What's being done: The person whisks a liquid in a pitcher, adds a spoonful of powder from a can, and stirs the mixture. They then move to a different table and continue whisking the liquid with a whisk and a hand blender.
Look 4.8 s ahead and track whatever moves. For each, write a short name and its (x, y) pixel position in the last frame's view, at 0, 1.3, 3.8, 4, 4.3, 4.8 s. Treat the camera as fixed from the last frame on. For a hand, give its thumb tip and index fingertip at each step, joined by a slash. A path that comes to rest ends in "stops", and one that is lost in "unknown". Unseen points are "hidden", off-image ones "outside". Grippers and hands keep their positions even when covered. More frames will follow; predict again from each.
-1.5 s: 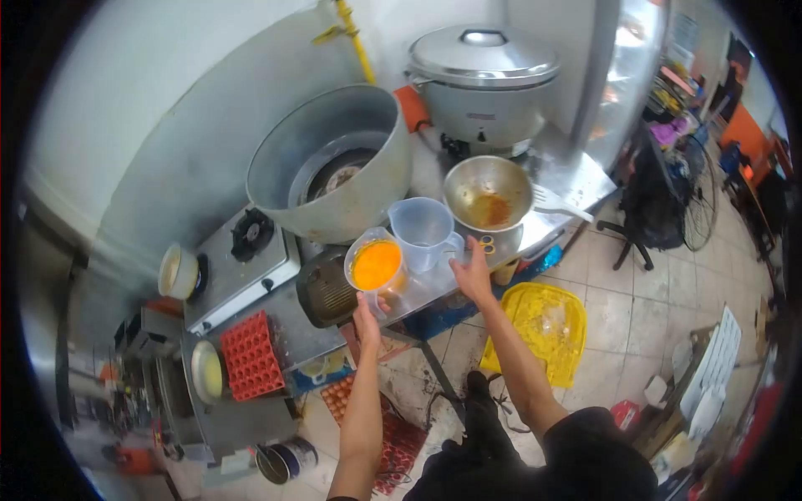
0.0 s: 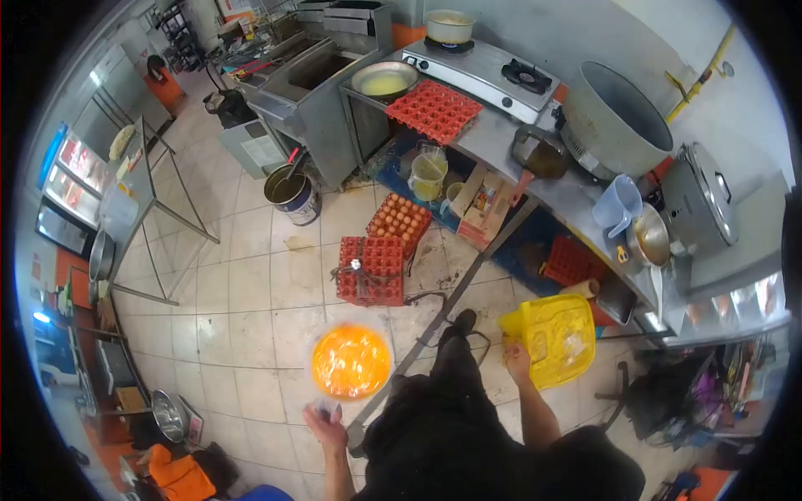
clear plastic pitcher of egg yolks: (350, 361) (182, 286) hidden (319, 181) (308, 160) (237, 168)
left hand: (319, 399)/(319, 400) (164, 318)/(163, 306) unknown
right hand: (508, 346)/(507, 343) (259, 253)/(261, 254) unknown

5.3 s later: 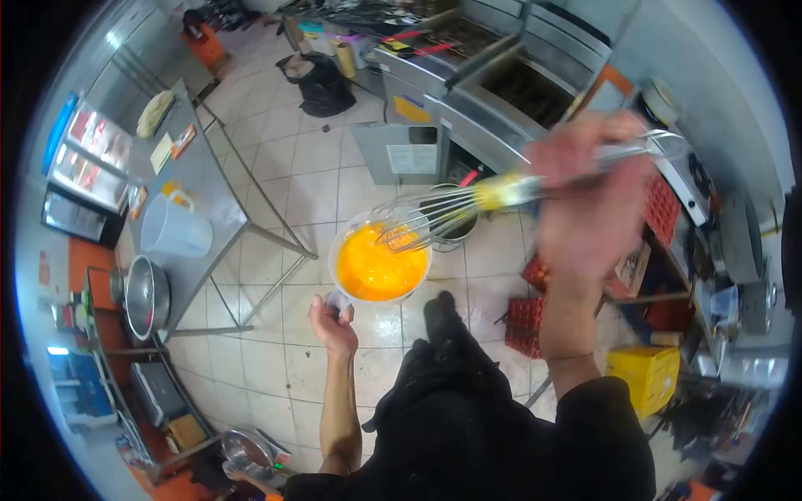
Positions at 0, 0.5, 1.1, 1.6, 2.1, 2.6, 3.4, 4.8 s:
clear plastic pitcher of egg yolks: (380, 259) (285, 193) (229, 121) (251, 63) (291, 34) (330, 14) (341, 15) hidden
metal whisk with yellow collar: (508, 193) (257, 135) outside stops
left hand: (310, 294)/(340, 300) (227, 224)/(249, 222) (191, 135)/(194, 139) (220, 65)/(223, 71) (265, 33)/(265, 33) (306, 14)/(305, 9) (323, 8)/(325, 8) outside
right hand: (651, 160)/(618, 132) (260, 132)/(258, 119) (297, 58)/(300, 60) (334, 89)/(336, 93) (325, 16)/(327, 19) (336, 26)/(337, 33) outside outside

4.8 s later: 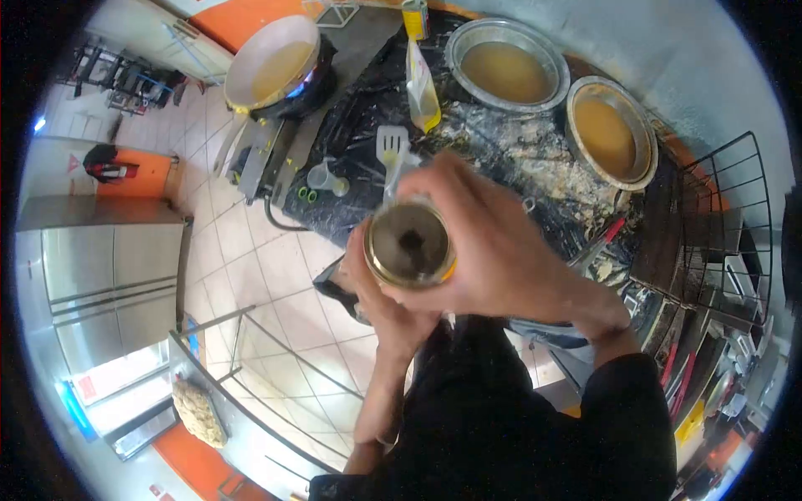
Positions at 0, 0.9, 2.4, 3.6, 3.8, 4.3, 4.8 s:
open yellow tin can: (410, 247) (380, 322) (385, 315) (388, 276) (382, 279) (419, 263) (462, 137)
small metal measuring spoon: (414, 250) (376, 349) (428, 311) (471, 249) (478, 246) (440, 257) (533, 80)
left hand: (447, 270)/(364, 230) (397, 343)/(348, 315) (421, 321)/(384, 289) (420, 294)/(379, 257) (415, 293)/(375, 259) (444, 278)/(412, 237) (485, 151)/(468, 125)
right hand: (399, 275)/(407, 189) (400, 398)/(409, 381) (488, 318)/(497, 318) (532, 261)/(539, 265) (519, 259)/(530, 261) (508, 263)/(521, 261) (579, 79)/(573, 83)

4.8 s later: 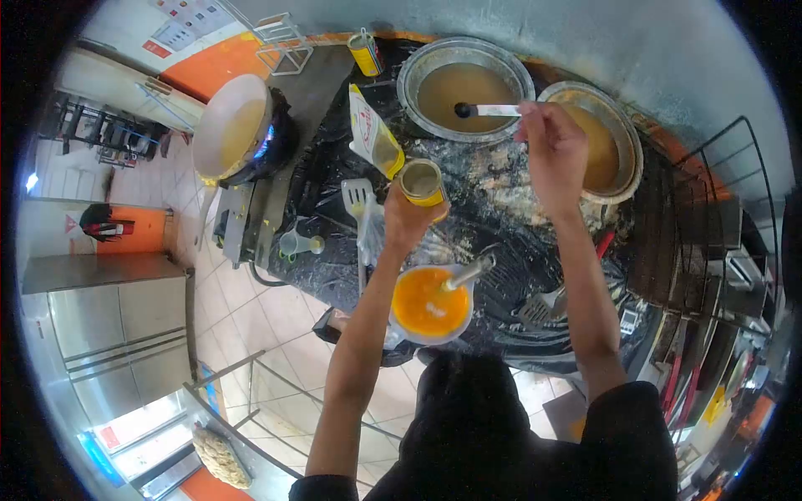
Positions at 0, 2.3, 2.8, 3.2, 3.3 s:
small metal measuring spoon: (486, 110) (427, 195) stops
small metal measuring spoon: (365, 35) hidden hidden (315, 57) (313, 135)

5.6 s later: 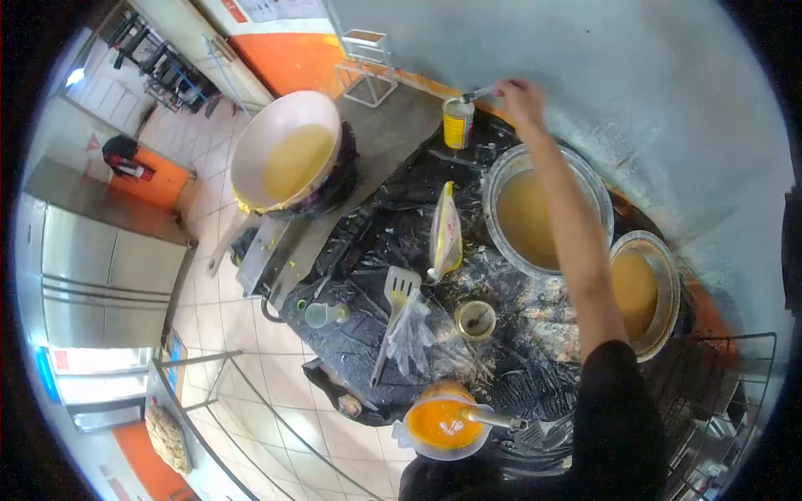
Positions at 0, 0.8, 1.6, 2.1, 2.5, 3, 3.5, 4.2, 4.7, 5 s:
clear plastic pitcher of egg yolks: (445, 422) (445, 422) (445, 422) (445, 422) (445, 422) (445, 422) (445, 422) (439, 439) outside outside
metal whisk with yellow collar: (490, 418) (490, 418) (490, 418) (490, 418) (460, 456) (446, 461) (453, 454) (440, 480) outside outside

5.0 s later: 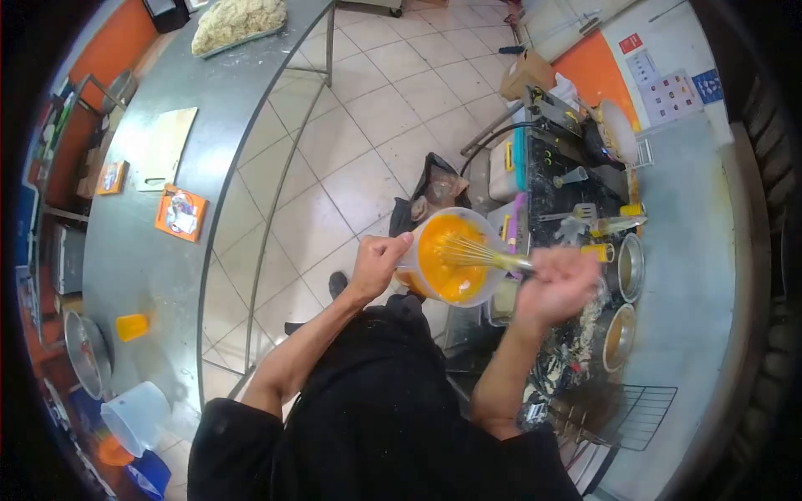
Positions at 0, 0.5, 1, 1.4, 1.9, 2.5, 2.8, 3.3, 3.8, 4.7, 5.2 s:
clear plastic pitcher of egg yolks: (451, 257) (416, 236) (424, 235) (427, 235) (435, 240) (441, 240) (447, 238) (450, 239) (446, 243) (451, 231) (452, 230)
metal whisk with yellow collar: (494, 258) (466, 250) (474, 261) (457, 260) (466, 264) (489, 264) (470, 267) (474, 269) (477, 270) (475, 255) (492, 264)
left hand: (408, 233)/(402, 258) (359, 211)/(359, 242) (372, 208)/(368, 240) (373, 204)/(365, 237) (384, 201)/(371, 232) (390, 197)/(375, 231) (393, 201)/(378, 234) (401, 201)/(389, 233) (402, 196)/(388, 231) (396, 194)/(384, 230) (392, 190)/(380, 225)
right hand: (581, 243)/(559, 270) (564, 234)/(532, 261) (568, 251)/(536, 277) (550, 242)/(519, 269) (564, 247)/(532, 277) (609, 277)/(573, 299) (571, 262)/(537, 281) (584, 260)/(551, 282) (590, 250)/(557, 278) (583, 252)/(548, 277) (579, 252)/(544, 276)

